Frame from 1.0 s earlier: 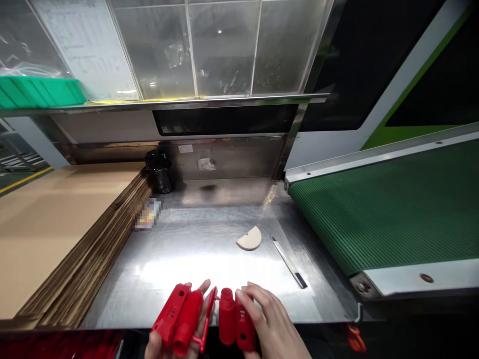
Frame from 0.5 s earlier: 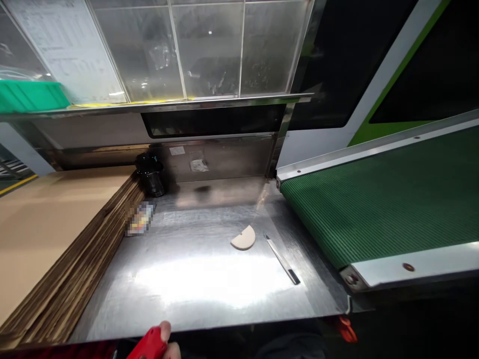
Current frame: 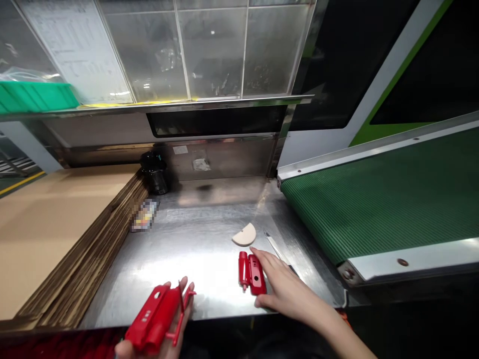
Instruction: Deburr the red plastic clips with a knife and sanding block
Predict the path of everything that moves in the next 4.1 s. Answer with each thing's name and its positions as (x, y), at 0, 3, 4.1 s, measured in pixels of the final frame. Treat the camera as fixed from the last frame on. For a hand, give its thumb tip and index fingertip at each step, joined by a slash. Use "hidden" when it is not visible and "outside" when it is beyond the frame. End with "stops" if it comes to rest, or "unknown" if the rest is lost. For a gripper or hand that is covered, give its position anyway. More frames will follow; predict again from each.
red plastic clip: (155, 319) outside outside
left hand: (110, 343)/(164, 289) outside/(233, 328) outside
right hand: (259, 307)/(251, 251) outside outside

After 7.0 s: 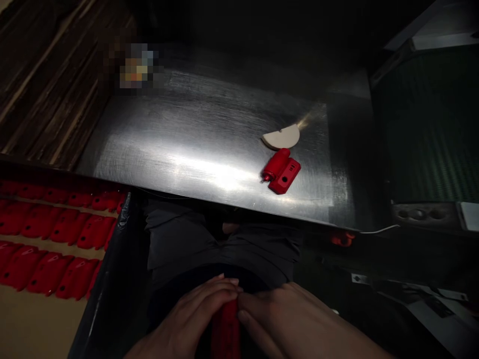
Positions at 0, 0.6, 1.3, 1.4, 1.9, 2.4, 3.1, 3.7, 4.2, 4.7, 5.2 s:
red plastic clip: (226, 329) (225, 323) (225, 326) (225, 326) (225, 325) (225, 325) (225, 322) (225, 314) (171, 243) (199, 174) (196, 168)
slim metal knife: hidden hidden hidden hidden hidden hidden (259, 280) (257, 280) (297, 236) (329, 200) (355, 172)
left hand: outside/(236, 293) outside/(229, 288) outside/(231, 292) outside/(232, 292) outside/(230, 290) outside/(233, 289) outside/(225, 283) outside/(226, 275) (134, 256)/(162, 201) (201, 175)/(182, 152) (196, 165)/(184, 151)
right hand: (241, 312)/(242, 333) (237, 306)/(235, 325) (243, 312)/(243, 331) (242, 310)/(240, 327) (241, 307)/(242, 326) (239, 307)/(240, 328) (240, 292)/(249, 301) (240, 273)/(240, 286) unknown

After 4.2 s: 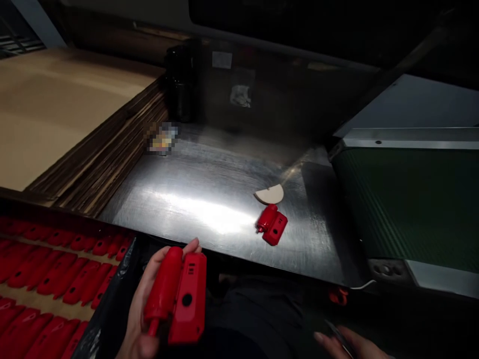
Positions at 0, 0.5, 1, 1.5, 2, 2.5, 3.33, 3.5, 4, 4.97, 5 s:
red plastic clip: (177, 295) (205, 224) (202, 217) (207, 219) (207, 222) (205, 220) (204, 223) (201, 222) (200, 238) (199, 192) (199, 192)
slim metal knife: (289, 290) (310, 256) (326, 230) stops
beige half-round sanding block: (270, 194) (270, 194) (267, 195) (250, 224) (235, 228) (230, 228) (245, 194) (245, 180) (250, 184) stops
left hand: (158, 304)/(174, 250) (211, 231)/(194, 206) (206, 220)/(194, 204) (214, 226)/(194, 207) (223, 234)/(198, 210) (221, 232)/(196, 209) (205, 225)/(194, 209) (202, 226)/(193, 209) (192, 245)/(195, 216) unknown

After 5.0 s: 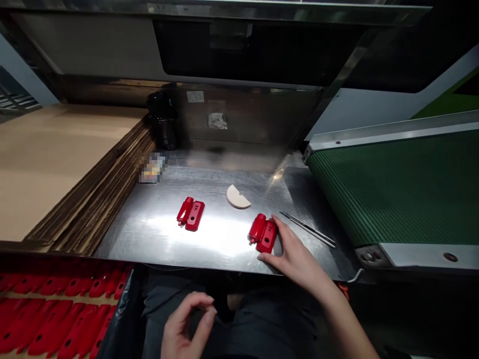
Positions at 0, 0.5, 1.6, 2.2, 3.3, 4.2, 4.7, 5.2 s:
red plastic clip: (263, 233) (237, 309) (217, 346) outside outside outside outside outside
slim metal knife: (308, 229) (308, 229) (297, 221) (298, 239) hidden hidden hidden hidden
right hand: (263, 252)/(274, 215) outside/(240, 264) (289, 218)/(291, 219) (286, 243)/(286, 249) outside outside outside outside

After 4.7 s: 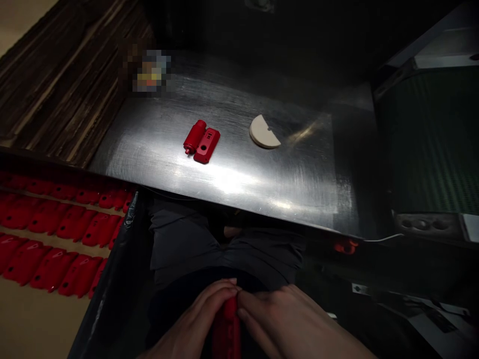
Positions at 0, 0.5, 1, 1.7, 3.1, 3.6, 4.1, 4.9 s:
red plastic clip: (227, 327) (228, 323) (227, 324) (227, 326) (226, 278) (240, 281) (239, 280) (236, 286)
slim metal knife: hidden hidden hidden hidden (279, 250) (260, 254) (256, 251) (255, 255)
left hand: outside/(236, 291) outside/(234, 286) outside/(234, 283) outside/(235, 286) (234, 317)/(224, 227) (255, 327)/(250, 230) (262, 336)/(249, 230) (254, 338)/(248, 234)
right hand: (246, 314)/(245, 326) (243, 303)/(245, 324) (245, 307)/(243, 320) (244, 307)/(245, 327) (278, 241)/(277, 262) (259, 254)/(260, 275) (260, 253)/(266, 275) (257, 256)/(262, 282)

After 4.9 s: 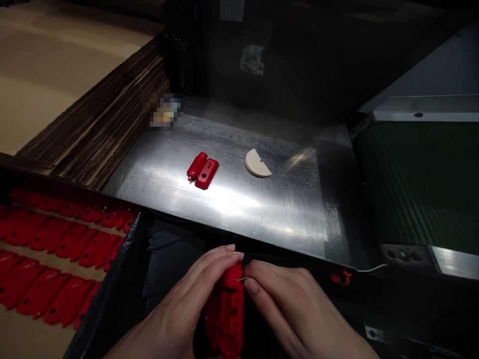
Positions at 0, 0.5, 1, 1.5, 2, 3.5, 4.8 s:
slim metal knife: (245, 279) (243, 279) (254, 280) (266, 282) (288, 237) (256, 284) (251, 284)
left hand: outside/(238, 258) (240, 357)/(236, 259) outside/(244, 267) (227, 342)/(237, 260) (234, 346)/(237, 257) outside/(239, 258) outside/(239, 260)
right hand: (246, 280)/(250, 307) (249, 284)/(252, 306) (248, 288)/(259, 314) (240, 282)/(243, 284) (272, 233)/(269, 241) (258, 283)/(251, 287) (254, 281)/(252, 292)

